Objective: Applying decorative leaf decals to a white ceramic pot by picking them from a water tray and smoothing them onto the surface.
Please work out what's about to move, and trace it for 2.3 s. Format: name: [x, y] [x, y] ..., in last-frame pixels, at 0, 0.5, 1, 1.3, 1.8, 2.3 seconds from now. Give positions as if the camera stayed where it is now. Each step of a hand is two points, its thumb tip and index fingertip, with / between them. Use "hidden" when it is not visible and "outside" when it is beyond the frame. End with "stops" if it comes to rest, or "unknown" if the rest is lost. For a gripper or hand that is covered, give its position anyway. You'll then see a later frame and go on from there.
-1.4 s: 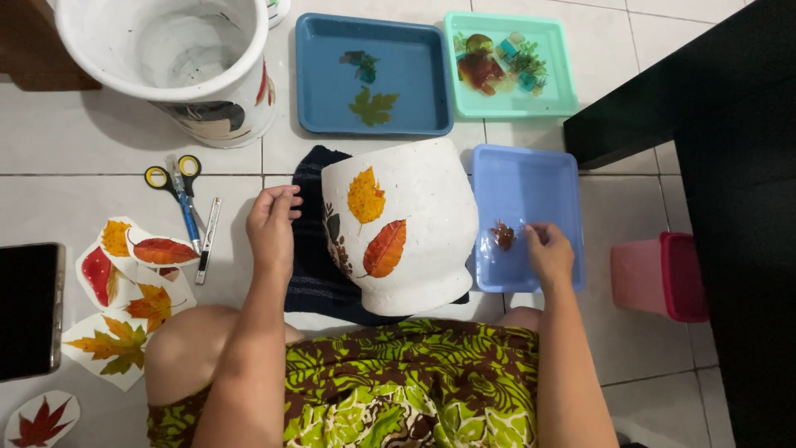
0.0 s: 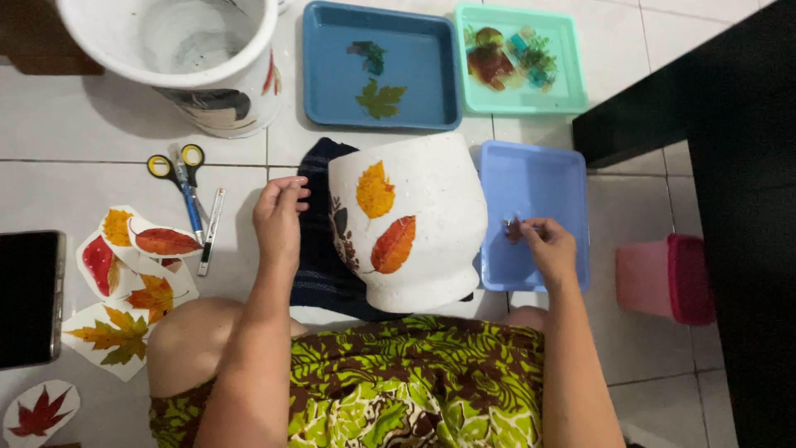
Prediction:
small red maple leaf decal: [512, 230] [446, 195] [448, 184] [461, 184] [446, 198] [434, 194]
right hand: [523, 229]/[523, 227] [464, 188]/[468, 180] [462, 175]/[470, 164] [472, 180]/[486, 169] [456, 209]/[455, 187] [445, 208]/[424, 179]

